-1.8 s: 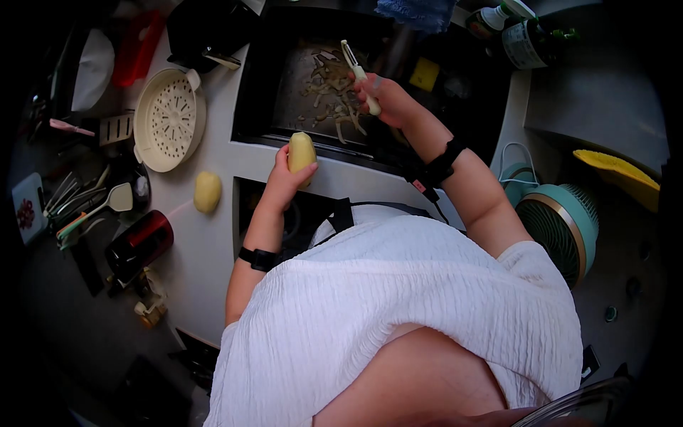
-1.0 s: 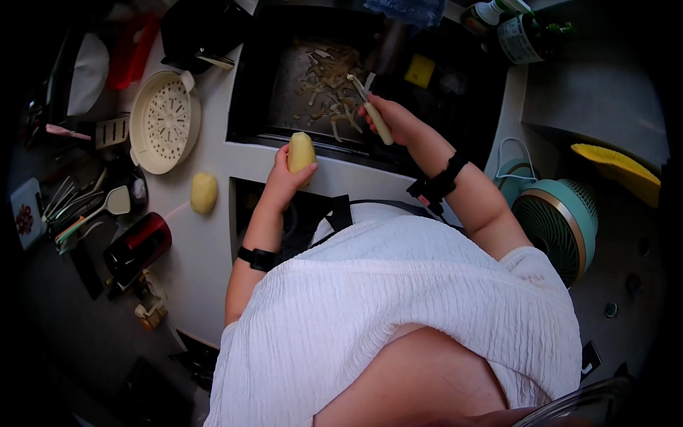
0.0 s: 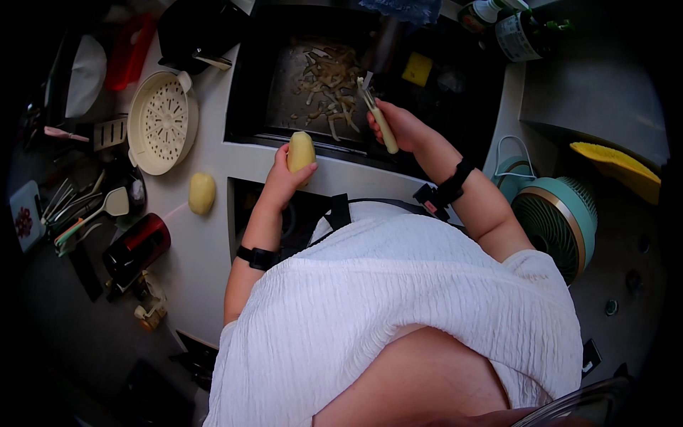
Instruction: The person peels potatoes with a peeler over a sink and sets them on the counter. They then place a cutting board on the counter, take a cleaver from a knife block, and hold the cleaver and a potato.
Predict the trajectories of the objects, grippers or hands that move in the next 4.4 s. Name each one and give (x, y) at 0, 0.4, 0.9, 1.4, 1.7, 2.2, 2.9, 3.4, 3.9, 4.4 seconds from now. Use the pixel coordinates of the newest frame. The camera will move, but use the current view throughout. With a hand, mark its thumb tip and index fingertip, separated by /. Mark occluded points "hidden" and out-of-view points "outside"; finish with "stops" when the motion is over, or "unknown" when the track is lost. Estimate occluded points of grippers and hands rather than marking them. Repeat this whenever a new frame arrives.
pale green vegetable peeler: (377, 114) (372, 106) (368, 89) (373, 93) (369, 91) (398, 104) (401, 91) (446, 51) (407, 92) (377, 108)
large peeled potato: (302, 155) (301, 154) (301, 153) (302, 150) (302, 149) (337, 101) (358, 89) (355, 82) (335, 95) (336, 122)
left hand: (315, 164)/(291, 145) (315, 164)/(292, 145) (314, 162)/(292, 144) (315, 160)/(295, 140) (317, 159)/(295, 139) (319, 87)/(344, 88) (374, 95)/(361, 76) (370, 96)/(354, 67) (308, 81)/(327, 81) (333, 152)/(322, 106)
right hand: (375, 100)/(370, 120) (370, 90)/(362, 110) (367, 101)/(375, 106) (372, 104)/(380, 105) (365, 104)/(372, 104) (377, 91)/(369, 89) (387, 77)/(377, 71) (446, 32)/(432, 22) (388, 80)/(381, 77) (354, 141)/(345, 104)

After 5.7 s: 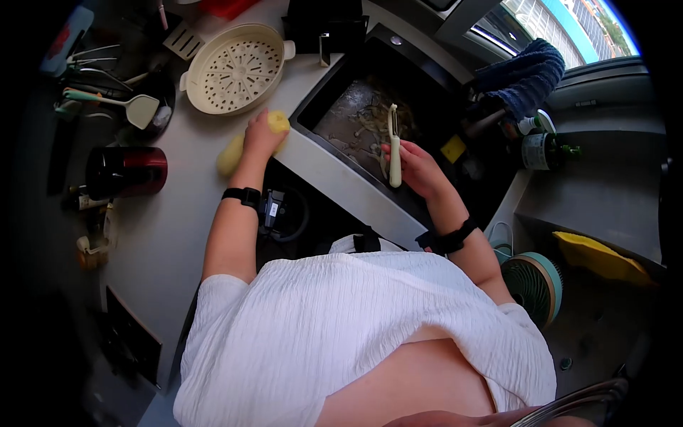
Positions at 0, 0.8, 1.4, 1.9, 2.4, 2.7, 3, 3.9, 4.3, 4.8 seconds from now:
pale green vegetable peeler: (395, 145) (386, 141) (386, 94) (362, 96) (199, 12) outside hidden hidden hidden hidden
left hand: (286, 130)/(267, 109) (361, 187)/(353, 167) (363, 123)/(353, 107) (339, 108)/(339, 96) (201, 14)/(210, 18) outside outside outside unknown
right hand: (399, 145)/(388, 140) (388, 146)/(382, 127) (388, 101)/(380, 88) (363, 135)/(362, 131) (333, 167)/(339, 149) (333, 165)/(337, 148) (333, 165)/(336, 147) (333, 169)/(336, 146) (343, 176)/(339, 150) (350, 171)/(345, 146)

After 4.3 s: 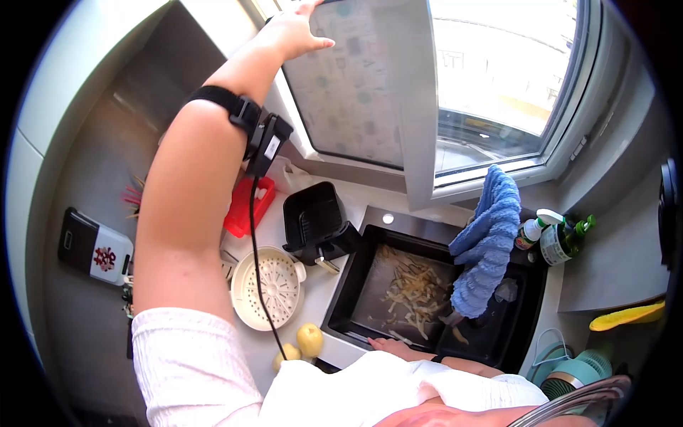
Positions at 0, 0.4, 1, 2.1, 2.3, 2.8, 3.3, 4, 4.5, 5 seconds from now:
patterned cutting board with dark rim: (347, 88) (343, 98) (329, 96) (186, 342) (172, 388) outside outside (246, 423) (235, 417) (235, 417)
left hand: (324, 37)/(312, 2) (328, 22)/(317, 3) (301, 39)/(292, 3) unknown

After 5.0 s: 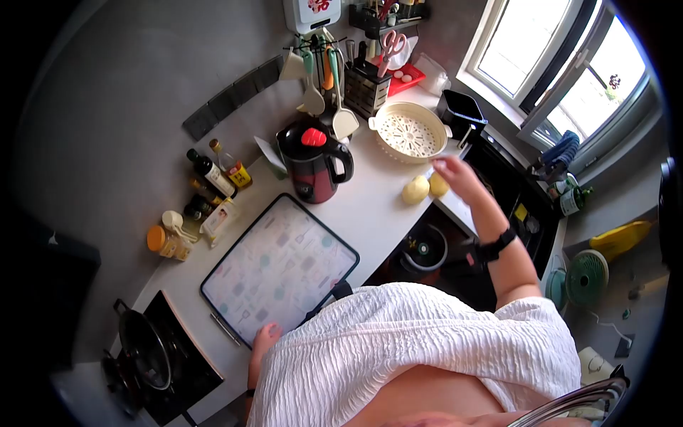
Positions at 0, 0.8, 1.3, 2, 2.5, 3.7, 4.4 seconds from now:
large peeled potato: (439, 184) (439, 184) (439, 184) (439, 184) (439, 184) (436, 179) (475, 193)
steel cleaver: hidden (352, 58) (360, 50) (424, 86) (373, 251) (344, 264) (351, 250)
left hand: (280, 328)/(273, 324) (298, 343)/(292, 347) (300, 347)/(296, 350) (258, 317)/(260, 319) (371, 237)/(378, 258) (345, 309)/(339, 295) (331, 298)/(329, 283)
right hand: (433, 164)/(432, 161) (346, 55)/(347, 38) (353, 37)/(355, 28) (447, 57)/(441, 36) (391, 281)/(375, 271) (427, 178)/(442, 183) (471, 195)/(478, 189)

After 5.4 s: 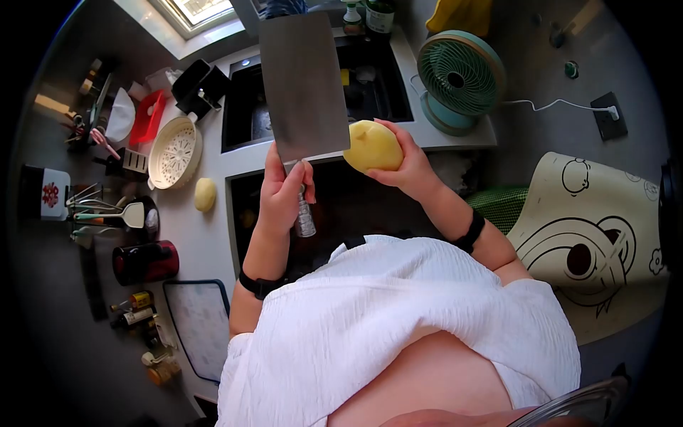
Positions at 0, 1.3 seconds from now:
large peeled potato: (372, 147) (369, 57)
steel cleaver: (304, 105) (313, 17)
left hand: (300, 165)/(294, 136) (286, 61)/(283, 23)
right hand: (368, 174)/(377, 123) (371, 97)/(402, 45)

